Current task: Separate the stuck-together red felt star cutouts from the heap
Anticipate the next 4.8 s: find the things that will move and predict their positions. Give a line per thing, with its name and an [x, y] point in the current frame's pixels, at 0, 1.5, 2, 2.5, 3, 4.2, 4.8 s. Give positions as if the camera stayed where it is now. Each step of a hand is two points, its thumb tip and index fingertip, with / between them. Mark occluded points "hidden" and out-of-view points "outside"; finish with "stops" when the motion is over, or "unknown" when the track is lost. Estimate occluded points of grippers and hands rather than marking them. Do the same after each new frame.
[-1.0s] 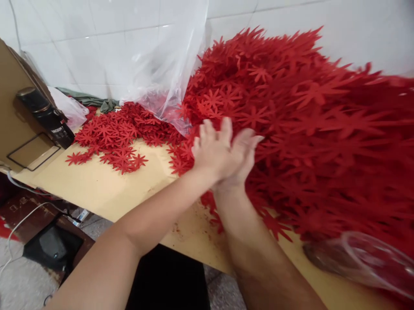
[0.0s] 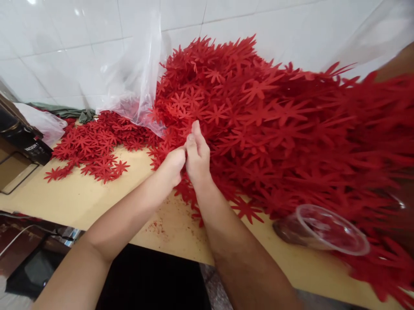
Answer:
right hand: [192, 136]/[189, 121] [216, 137]/[193, 119] [211, 141]/[176, 123] [220, 138]/[172, 125] [210, 138]/[163, 129] [203, 133]/[173, 121] unknown

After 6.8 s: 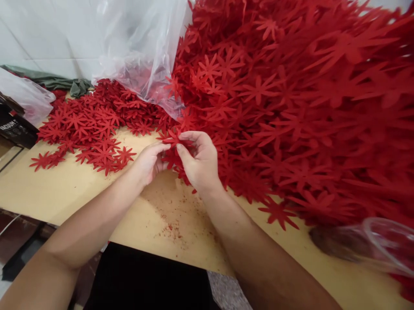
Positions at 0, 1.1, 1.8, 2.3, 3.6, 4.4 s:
stack of red felt star cutouts: [172, 148] [178, 150] [164, 145] [178, 149] [173, 142] [175, 144]
left hand: [171, 148]/[178, 141] [183, 143]/[182, 148] [161, 138]/[161, 137] [181, 142]/[181, 142] [181, 137]/[178, 127] [183, 142]/[171, 144]
right hand: [177, 144]/[183, 137] [183, 135]/[186, 155] [176, 147]/[179, 144] [182, 137]/[192, 153] [174, 128]/[175, 143] [208, 124]/[208, 121]

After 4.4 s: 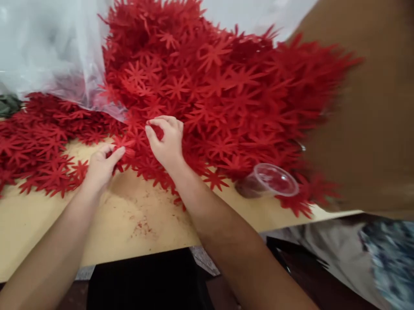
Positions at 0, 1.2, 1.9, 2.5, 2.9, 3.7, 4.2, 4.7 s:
left hand: [129, 147]/[121, 152] [131, 151]/[127, 156] [122, 151]/[119, 137] [116, 142]/[114, 153] [118, 142]/[110, 153] [127, 151]/[124, 150] [135, 155]/[125, 156] [127, 151]/[125, 155]
right hand: [147, 127]/[147, 124] [144, 124]/[148, 137] [134, 136]/[141, 137] [117, 153]/[127, 158] [141, 137]/[144, 124] [116, 154]/[123, 150] [124, 144]/[130, 147] [139, 129]/[149, 133]

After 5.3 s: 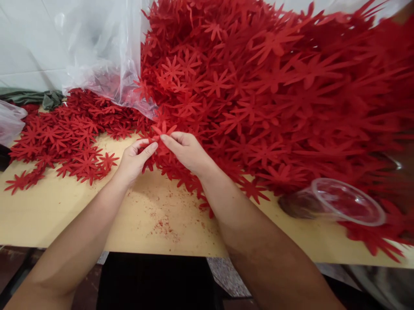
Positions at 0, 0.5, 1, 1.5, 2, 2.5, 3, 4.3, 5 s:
stack of red felt star cutouts: [157, 141] [155, 143] [151, 143] [154, 148] [149, 149] [155, 143] [151, 144] [153, 146] [152, 148]
left hand: [161, 145]/[155, 144] [153, 142]/[150, 148] [154, 140]/[152, 147] [156, 152]/[155, 138] [152, 147]/[149, 143] [153, 145]/[149, 139] [157, 147]/[159, 148] [159, 148]/[155, 144] [158, 149]/[158, 144]
right hand: [158, 133]/[176, 147] [157, 138]/[175, 149] [154, 145]/[157, 132] [179, 134]/[175, 119] [146, 151]/[147, 144] [159, 142]/[161, 140] [156, 144]/[156, 143] [159, 137]/[163, 147] [158, 140]/[159, 139]

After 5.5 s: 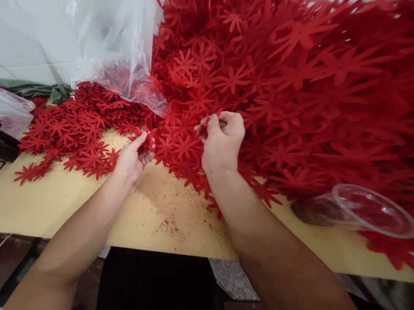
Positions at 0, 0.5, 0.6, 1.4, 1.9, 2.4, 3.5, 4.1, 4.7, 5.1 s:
stack of red felt star cutouts: [145, 142] [157, 145] [157, 145] [158, 145] [161, 141] [159, 144] [159, 147] [156, 142] stops
left hand: [150, 133]/[150, 138] [158, 150]/[157, 140] [159, 149]/[157, 141] [158, 132]/[159, 146] [175, 144]/[165, 141] [172, 147]/[159, 141] [164, 136]/[156, 139] [153, 140]/[152, 131] [155, 134]/[148, 137] [155, 132]/[143, 138]
right hand: [207, 115]/[206, 119] [194, 116]/[194, 119] [193, 118]/[196, 115] [166, 133]/[171, 139] [173, 124]/[179, 144] [199, 112]/[202, 123] [158, 143]/[161, 148] [166, 134]/[171, 144] [161, 142]/[163, 149] [184, 126]/[192, 120]

